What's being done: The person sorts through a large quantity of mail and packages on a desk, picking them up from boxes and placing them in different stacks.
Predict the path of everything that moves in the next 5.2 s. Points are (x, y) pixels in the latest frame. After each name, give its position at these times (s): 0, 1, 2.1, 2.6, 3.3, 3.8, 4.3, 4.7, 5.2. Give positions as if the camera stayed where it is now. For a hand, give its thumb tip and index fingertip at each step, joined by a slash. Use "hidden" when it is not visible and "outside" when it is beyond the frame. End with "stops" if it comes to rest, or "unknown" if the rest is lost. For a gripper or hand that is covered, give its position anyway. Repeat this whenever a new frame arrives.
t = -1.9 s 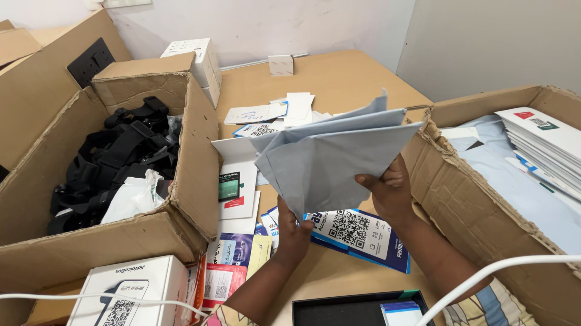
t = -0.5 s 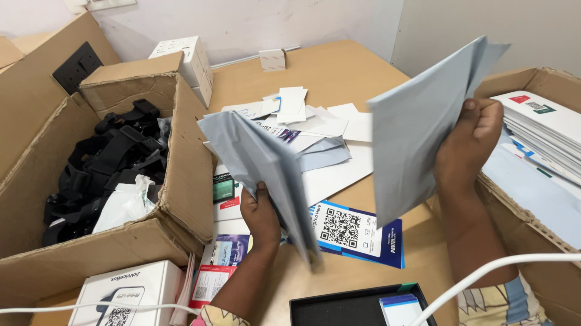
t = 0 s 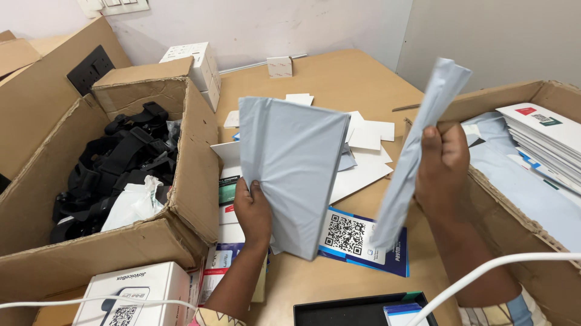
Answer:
stack of grey-blue mailer envelopes: (290, 172) (331, 187) (313, 149) (341, 77) (499, 130) (468, 98) (497, 162) (500, 172) (495, 166)
grey-blue mailer envelopes: (419, 154) (332, 205) hidden hidden hidden hidden hidden hidden hidden
left hand: (255, 181)/(260, 178) (278, 187)/(292, 173) (298, 194)/(292, 188) (304, 190)/(291, 159) (304, 194)/(297, 164) (307, 193)/(300, 164) (312, 196)/(302, 167) stops
right hand: (425, 129)/(421, 140) (353, 161)/(353, 143) (339, 170)/(346, 144) (368, 83)/(367, 37) (500, 124)/(478, 96) (493, 106)/(475, 67) (487, 138)/(487, 116) (469, 163)/(483, 136) (521, 214)/(478, 156)

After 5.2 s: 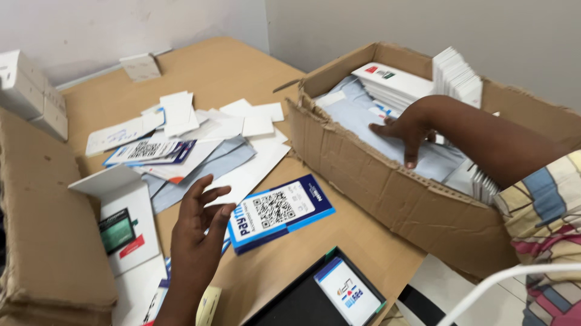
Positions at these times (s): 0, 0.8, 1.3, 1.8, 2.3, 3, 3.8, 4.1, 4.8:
stack of grey-blue mailer envelopes: (386, 131) (401, 143) stops
large Paytm QR code signs: (278, 211) (278, 211) (284, 241) (283, 244) (285, 243) (278, 235) (232, 199) (309, 69) (389, 106)
left hand: (228, 209)/(210, 179) (261, 275)/(258, 234) (249, 274)/(255, 237) (246, 267)/(249, 234) (247, 269)/(248, 230) (232, 220)/(160, 178) (189, 266)/(82, 236) (184, 262)/(78, 237) (206, 251)/(117, 219)
right hand: (414, 166)/(371, 124) (328, 182)/(321, 162) (286, 243)/(276, 202) (274, 248)/(268, 213) (267, 237)/(266, 219) (269, 229)/(245, 225) (243, 198)/(219, 168) (306, 46)/(289, 25) (387, 111)/(387, 70)

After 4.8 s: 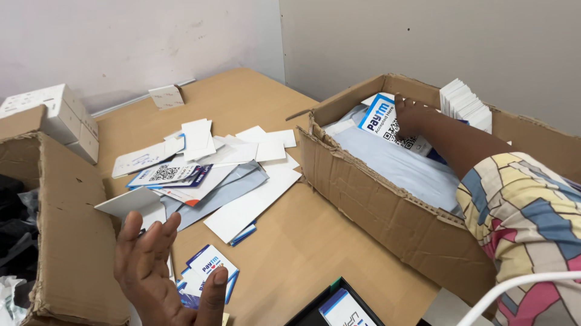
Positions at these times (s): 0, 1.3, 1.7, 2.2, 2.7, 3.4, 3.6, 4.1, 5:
large Paytm QR code signs: (399, 131) (421, 134) (411, 139) (383, 152) stops
black cardboard tray: (336, 308) outside (292, 285) (280, 309) stops
stack of small Paytm UPI cards: (211, 267) (211, 267) (211, 267) (220, 279) (221, 274) (212, 259) (210, 256) (206, 265) (203, 268)
left hand: (222, 263)/(149, 230) (291, 323)/(280, 313) (260, 269)/(253, 271) (211, 277)/(215, 266) (204, 273)/(199, 251) (206, 259)/(190, 245) (211, 262)/(204, 245) (216, 263)/(207, 244) (211, 260)/(216, 235)
right hand: (399, 136)/(398, 96) (419, 139)/(398, 118) (361, 185)/(325, 154) (246, 280)/(213, 253) (244, 291)/(214, 251) (235, 276)/(207, 229) (229, 271)/(202, 223) (226, 279)/(192, 232) (221, 290)/(189, 234)

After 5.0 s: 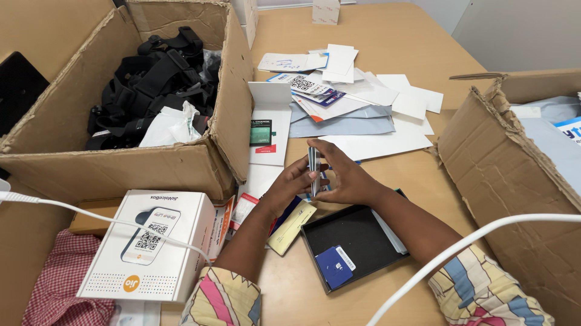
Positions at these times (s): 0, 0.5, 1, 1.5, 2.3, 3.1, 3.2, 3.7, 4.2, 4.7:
black cardboard tray: (354, 243) (354, 243) (354, 243) (354, 243) (354, 243) (354, 243) (354, 243) (377, 247) (368, 246) (391, 248)
stack of small Paytm UPI cards: (313, 172) (314, 168) (314, 167) (319, 162) (380, 207) (388, 212) (388, 213) (379, 206) (383, 204) (393, 209)
left hand: (316, 171)/(322, 155) (316, 170)/(320, 155) (301, 154)/(292, 139) (317, 172)/(315, 152) (329, 186)/(328, 167) (328, 185)/(328, 166) (328, 185)/(328, 166) (329, 186)/(328, 166) (327, 185)/(326, 166) (326, 195)/(323, 175)
right hand: (313, 199)/(309, 140) (312, 200)/(308, 139) (313, 187)/(322, 151) (314, 183)/(310, 137) (375, 216)/(391, 178) (402, 206)/(401, 197) (398, 207)/(398, 199) (381, 226)/(390, 192) (386, 232)/(400, 195) (383, 165)/(376, 157)

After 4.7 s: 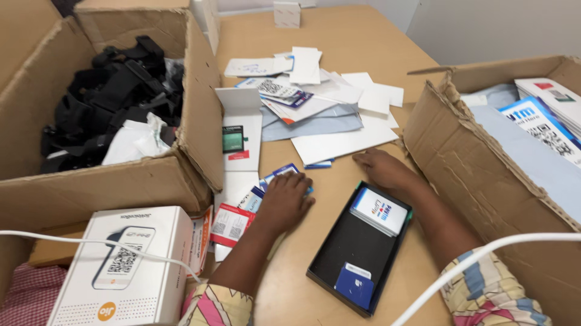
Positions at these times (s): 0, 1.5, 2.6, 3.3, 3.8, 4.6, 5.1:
stack of small Paytm UPI cards: (283, 176) (314, 175) (288, 177) (303, 195) (312, 212) (319, 218) (365, 209)
left hand: (312, 200)/(308, 180) (315, 200)/(305, 173) (268, 177)/(292, 161) (290, 185)/(309, 170) (304, 204)/(325, 203) (321, 213)/(329, 208) (324, 201)/(336, 191)
right hand: (364, 167)/(357, 160) (336, 195)/(311, 171) (308, 200)/(291, 180) (309, 232)/(287, 170) (323, 206)/(302, 193) (329, 233)/(327, 198) (376, 232)/(379, 209)

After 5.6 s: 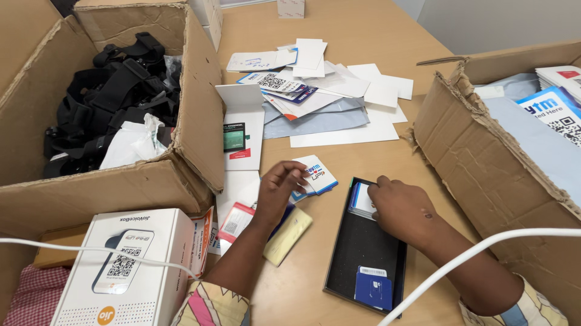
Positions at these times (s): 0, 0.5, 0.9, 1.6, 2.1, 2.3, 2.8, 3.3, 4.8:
stack of small Paytm UPI cards: (363, 199) (367, 198) (368, 199) (407, 205) (407, 205) (407, 205) (407, 205) (407, 205) hidden
stack of small Paytm UPI cards: (314, 175) (316, 176) (314, 176) (323, 196) (335, 196) (334, 202) (338, 203) (380, 178) (371, 193)
left hand: (302, 174)/(307, 168) (319, 202)/(309, 169) (311, 194)/(309, 177) (313, 191)/(304, 181) (340, 209)/(319, 163) (336, 205)/(331, 164) (330, 202)/(320, 158) (341, 198)/(321, 161) (311, 187)/(304, 177)
right hand: (378, 217)/(378, 202) (362, 207)/(370, 189) (358, 202)/(362, 183) (335, 204)/(335, 190) (326, 232)/(331, 194) (325, 250)/(330, 185) (330, 240)/(332, 182) (388, 184)/(387, 179) (365, 212)/(375, 198)

